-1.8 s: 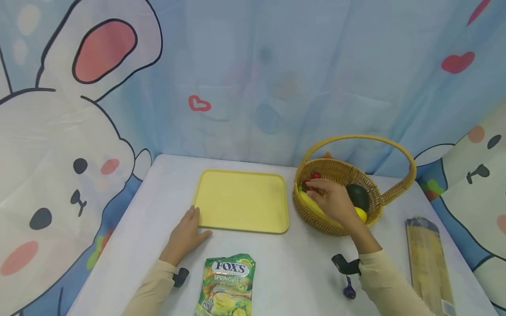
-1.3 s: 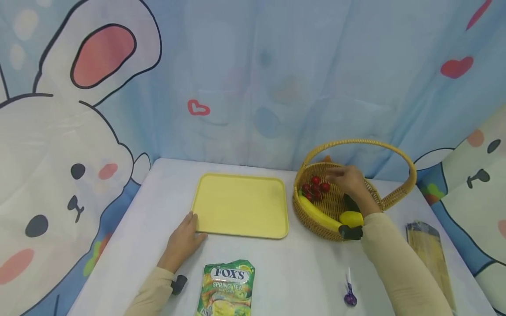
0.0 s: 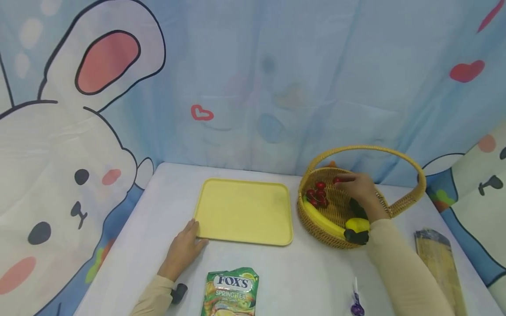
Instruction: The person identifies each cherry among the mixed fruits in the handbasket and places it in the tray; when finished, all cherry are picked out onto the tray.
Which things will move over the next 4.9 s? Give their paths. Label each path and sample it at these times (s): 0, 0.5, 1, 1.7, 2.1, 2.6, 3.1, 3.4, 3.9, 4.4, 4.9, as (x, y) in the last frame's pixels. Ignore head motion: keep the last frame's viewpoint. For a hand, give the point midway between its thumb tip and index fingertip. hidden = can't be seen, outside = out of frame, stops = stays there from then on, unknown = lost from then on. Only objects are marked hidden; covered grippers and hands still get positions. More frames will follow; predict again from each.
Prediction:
red cherry: (337, 182) (309, 193) (244, 199) (224, 196) stops
red cherry: (321, 185) (321, 185) (321, 185) (321, 185) (321, 185) (321, 185) (321, 185) (320, 186) (326, 180) (334, 171) (311, 191)
right hand: (347, 179) (317, 190) (256, 198) (235, 195) (240, 193) (304, 198) (333, 176) (333, 181) (331, 180) (345, 168) (322, 190)

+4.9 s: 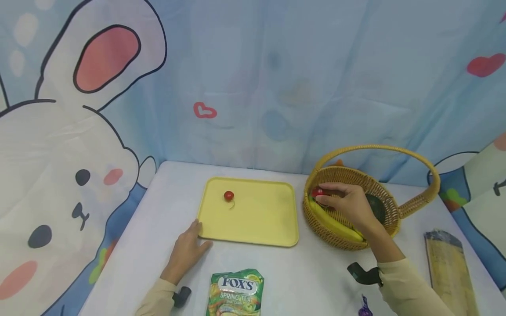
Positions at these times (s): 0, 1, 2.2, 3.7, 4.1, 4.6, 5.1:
red cherry: (318, 192) (253, 197) (250, 196) stops
red cherry: (326, 193) (326, 193) (326, 193) (326, 193) (326, 190) (327, 187) (331, 178)
right hand: (329, 190) (267, 195) (267, 198) (343, 182) (337, 187) (338, 184) (342, 178)

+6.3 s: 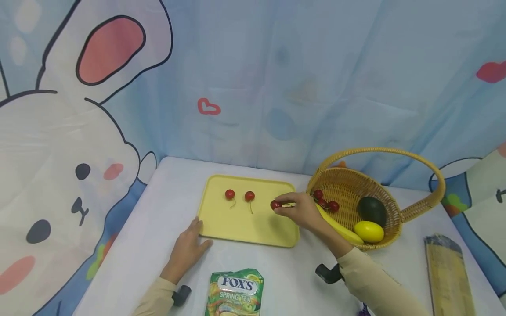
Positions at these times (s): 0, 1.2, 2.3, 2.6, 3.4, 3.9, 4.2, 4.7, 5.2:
red cherry: (275, 205) (266, 198) stops
red cherry: (318, 194) (318, 194) (318, 194) (318, 194) (317, 196) (318, 195) (326, 190) (327, 199) (278, 218)
right hand: (288, 204) (279, 196) (346, 187) (341, 179) (327, 193) (329, 191) (336, 186) (337, 199) (290, 215)

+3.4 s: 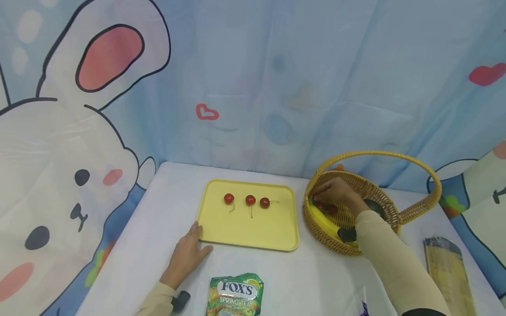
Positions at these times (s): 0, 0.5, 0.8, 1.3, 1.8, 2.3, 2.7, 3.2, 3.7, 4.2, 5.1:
red cherry: (315, 198) (316, 198) (324, 193) (325, 202) (276, 220) (229, 219) (224, 218) (218, 217) stops
right hand: (325, 195) (327, 193) (334, 189) (335, 201) (289, 218) (243, 217) (238, 216) (243, 216) (282, 215) (350, 180) (340, 202)

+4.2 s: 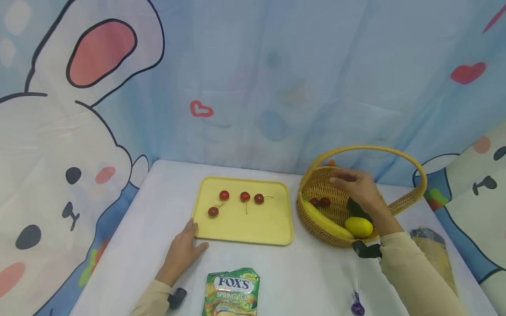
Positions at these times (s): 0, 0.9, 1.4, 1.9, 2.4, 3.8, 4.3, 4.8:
red cherry: (325, 202) (324, 201) (327, 195) (332, 192) (278, 218) (234, 214) stops
right hand: (342, 175) (332, 197) (336, 191) (341, 189) (289, 217) (262, 214) (323, 185) (333, 173)

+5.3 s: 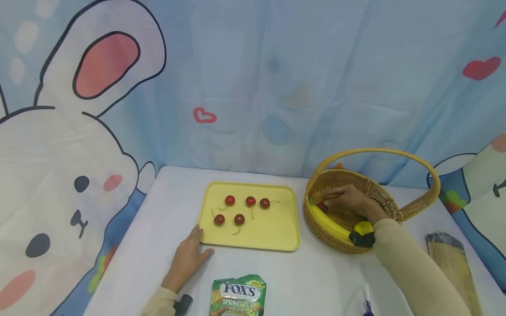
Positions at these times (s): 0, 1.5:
red cherry: (323, 207) (306, 219)
right hand: (334, 198) (316, 217)

